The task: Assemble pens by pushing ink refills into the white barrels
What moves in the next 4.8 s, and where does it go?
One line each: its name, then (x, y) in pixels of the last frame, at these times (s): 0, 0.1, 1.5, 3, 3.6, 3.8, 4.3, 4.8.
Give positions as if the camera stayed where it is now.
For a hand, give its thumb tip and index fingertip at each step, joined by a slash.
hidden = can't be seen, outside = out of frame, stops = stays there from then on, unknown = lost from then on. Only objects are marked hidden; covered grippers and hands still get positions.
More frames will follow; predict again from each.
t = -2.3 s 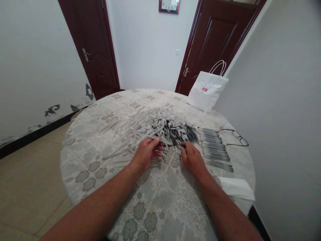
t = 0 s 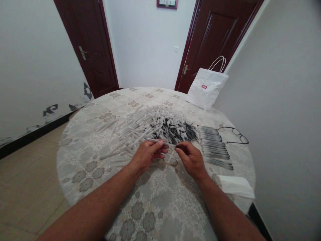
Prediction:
white pen barrel: (161, 143) (161, 143) (162, 144) (162, 143) (163, 144) (164, 144) (167, 141) (179, 134)
left hand: (164, 142)/(166, 144) (165, 142)/(167, 144) (167, 144)/(168, 145) (166, 143)/(168, 146) (167, 144)/(167, 145) (167, 145)/(167, 145) (165, 145)/(165, 144) (166, 150)/(167, 146)
right hand: (177, 149)/(176, 148) (178, 148)/(176, 147) (180, 148)/(178, 157) (178, 150)/(177, 152) (179, 149)/(178, 153) (180, 148)/(180, 158) (181, 147)/(179, 152) (190, 141)/(188, 140)

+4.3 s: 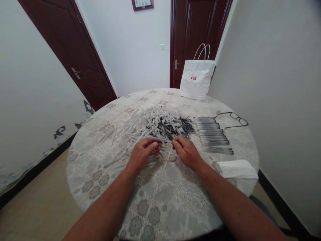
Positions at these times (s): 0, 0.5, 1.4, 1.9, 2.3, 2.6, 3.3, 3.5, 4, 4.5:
white pen barrel: (160, 139) (173, 130) (176, 130) (175, 131) (176, 130) (175, 136) (168, 137) (165, 138) (163, 138) (158, 139)
left hand: (158, 143)/(159, 142) (162, 148)/(163, 144) (173, 149)/(173, 148) (179, 150)/(176, 149) (177, 150)/(179, 148) (163, 142)/(163, 139) (154, 138)/(154, 135) (151, 136)/(150, 136) (153, 136)/(152, 137) (150, 134)/(150, 135)
right hand: (174, 142)/(173, 147) (183, 135)/(181, 135) (187, 132)/(186, 130) (187, 133)/(186, 130) (188, 132)/(186, 130) (189, 134)/(188, 132) (183, 135)/(183, 134) (181, 137)/(180, 136) (178, 139)/(177, 138) (173, 145)/(172, 142)

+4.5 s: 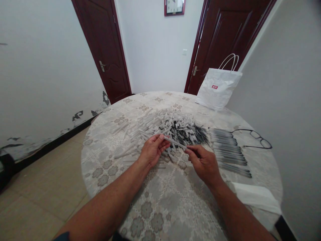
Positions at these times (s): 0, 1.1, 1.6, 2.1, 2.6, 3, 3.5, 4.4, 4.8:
white pen barrel: (175, 143) (182, 149) (230, 162) (226, 166) (230, 169) (235, 172) stops
left hand: (164, 136)/(164, 137) (177, 146)/(175, 145) (174, 146)/(173, 147) (169, 144)/(169, 143) (167, 142)/(168, 142) (163, 145)/(163, 143) (162, 148)/(163, 146) (171, 146)/(173, 142) (171, 141)/(172, 144)
right hand: (187, 151)/(186, 149) (190, 155)/(188, 155) (241, 163)/(238, 162) (239, 164)/(235, 163) (203, 158)/(201, 159) (178, 162)/(178, 163) (178, 154)/(178, 154) (196, 145)/(193, 140) (194, 148)/(197, 143)

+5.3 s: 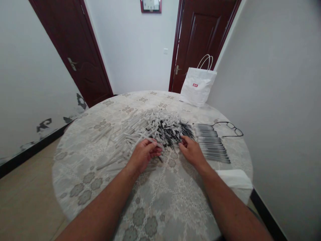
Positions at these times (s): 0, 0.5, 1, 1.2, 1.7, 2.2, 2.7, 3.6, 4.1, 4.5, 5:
white pen barrel: (154, 143) (153, 142) (153, 143) (153, 143) (153, 142) (138, 138) (141, 138) (142, 139) (150, 142) stops
black ink refill: (183, 141) (177, 146) (182, 152) (178, 152) (167, 145) hidden hidden hidden hidden hidden hidden
left hand: (158, 143)/(157, 143) (159, 144)/(158, 144) (159, 144)/(159, 145) (160, 144)/(159, 145) (164, 145)/(163, 144) (149, 137)/(149, 140) (149, 137)/(148, 141) (150, 137)/(148, 141) (158, 142)/(157, 142) (159, 142)/(158, 142) (161, 143)/(159, 143)
right hand: (180, 144)/(178, 140) (174, 148)/(174, 145) (171, 151)/(168, 150) (169, 153)/(166, 149) (175, 146)/(170, 136) (177, 144)/(175, 141) (169, 150)/(166, 147) (167, 151)/(165, 149) (170, 147)/(169, 143) (170, 146)/(171, 144) (168, 149)/(169, 147)

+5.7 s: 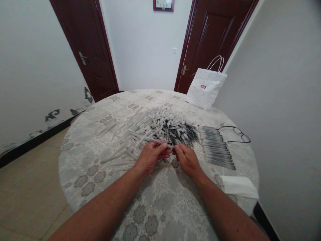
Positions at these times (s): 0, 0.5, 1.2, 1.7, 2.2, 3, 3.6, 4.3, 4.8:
white pen barrel: (160, 143) (160, 143) (160, 143) (160, 143) (160, 143) (161, 144) (162, 144) (171, 141) (177, 139)
left hand: (168, 144)/(166, 144) (168, 145)/(166, 145) (169, 145)/(166, 145) (169, 145)/(166, 146) (168, 144)/(166, 145) (169, 145)/(166, 146) (169, 145)/(167, 146) (161, 140)/(159, 141) (158, 156)/(163, 151)
right hand: (176, 147)/(174, 154) (175, 149)/(174, 154) (176, 148)/(174, 155) (175, 149)/(174, 154) (174, 150)/(173, 152) (175, 150)/(175, 155) (175, 150)/(176, 158) (185, 143)/(182, 142) (190, 141)/(186, 139)

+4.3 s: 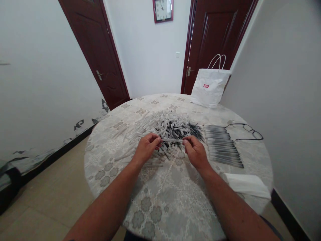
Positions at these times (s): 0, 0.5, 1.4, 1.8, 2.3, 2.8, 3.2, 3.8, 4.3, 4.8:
white pen barrel: (172, 140) (178, 137) (176, 141) (176, 140) (167, 142) (167, 141) (167, 139) (166, 140) (170, 140) (171, 143)
left hand: (162, 138)/(161, 140) (163, 154)/(166, 150) (164, 143)/(165, 141) (164, 144)/(164, 142) (161, 138)/(160, 140) (159, 135)/(159, 137) (159, 136)/(157, 138) (158, 135)/(157, 136) (160, 136)/(160, 138) (164, 138)/(164, 141)
right hand: (185, 141)/(183, 141) (190, 139)/(188, 138) (189, 139)/(188, 140) (188, 140)/(187, 139) (178, 146)/(175, 144) (178, 145)/(175, 143) (179, 146)/(175, 142) (177, 144)/(177, 145) (180, 143)/(182, 146) (178, 146)/(179, 150)

